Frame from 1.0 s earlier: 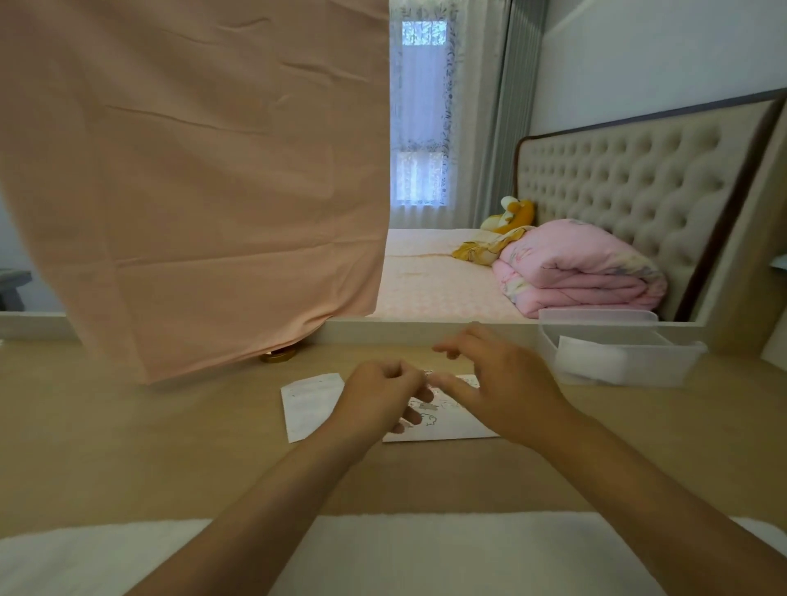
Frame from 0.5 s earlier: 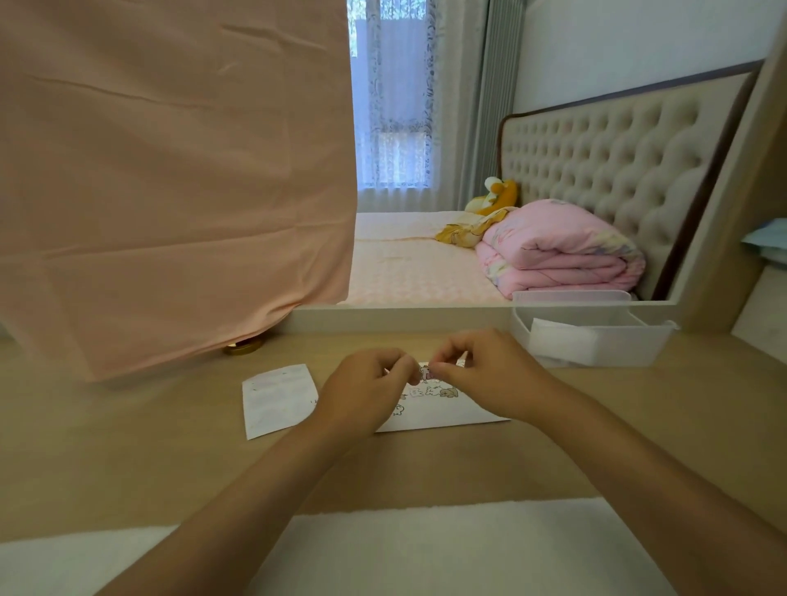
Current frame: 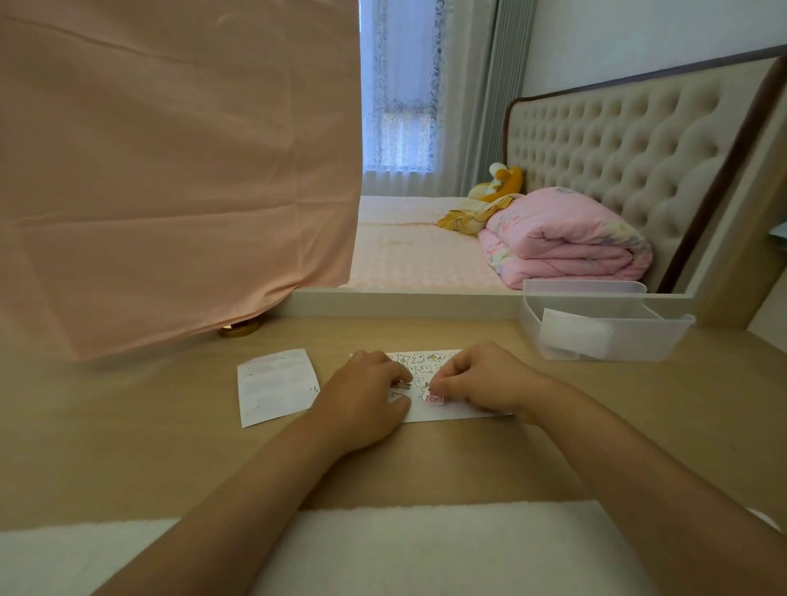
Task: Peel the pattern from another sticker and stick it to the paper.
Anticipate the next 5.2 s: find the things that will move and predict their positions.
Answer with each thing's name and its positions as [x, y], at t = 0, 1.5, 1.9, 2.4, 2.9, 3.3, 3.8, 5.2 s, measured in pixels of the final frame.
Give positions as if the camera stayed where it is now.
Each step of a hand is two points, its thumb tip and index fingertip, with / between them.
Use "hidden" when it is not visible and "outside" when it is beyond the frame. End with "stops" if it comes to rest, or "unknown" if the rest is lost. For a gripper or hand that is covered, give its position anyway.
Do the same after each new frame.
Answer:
white sticker backing sheet: [277, 386] [277, 386] [277, 386] [277, 386] [277, 386] [277, 386] [277, 386] [560, 301]
left hand: [405, 392]/[412, 375] [432, 418]/[433, 378] [446, 421]/[437, 388] [428, 420]/[437, 389] [431, 415]/[429, 412] [432, 418]/[431, 394] [348, 365]/[363, 343] [483, 385]/[477, 359]
right hand: [433, 389]/[435, 394] [440, 419]/[429, 392] [446, 423]/[431, 399] [445, 422]/[439, 410] [454, 426]/[427, 406] [454, 425]/[435, 411] [382, 395]/[374, 368] [591, 300]/[580, 300]

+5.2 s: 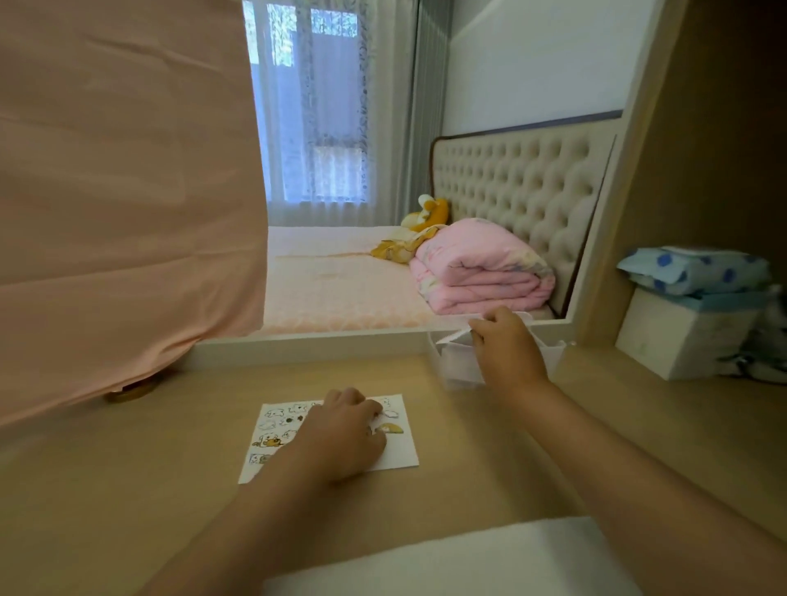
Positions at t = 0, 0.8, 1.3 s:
left hand: [386, 426]/[383, 400] [344, 424]/[346, 394] [309, 434]/[299, 395]
right hand: [479, 336]/[472, 335] [348, 416]/[342, 390] [348, 436]/[350, 398]

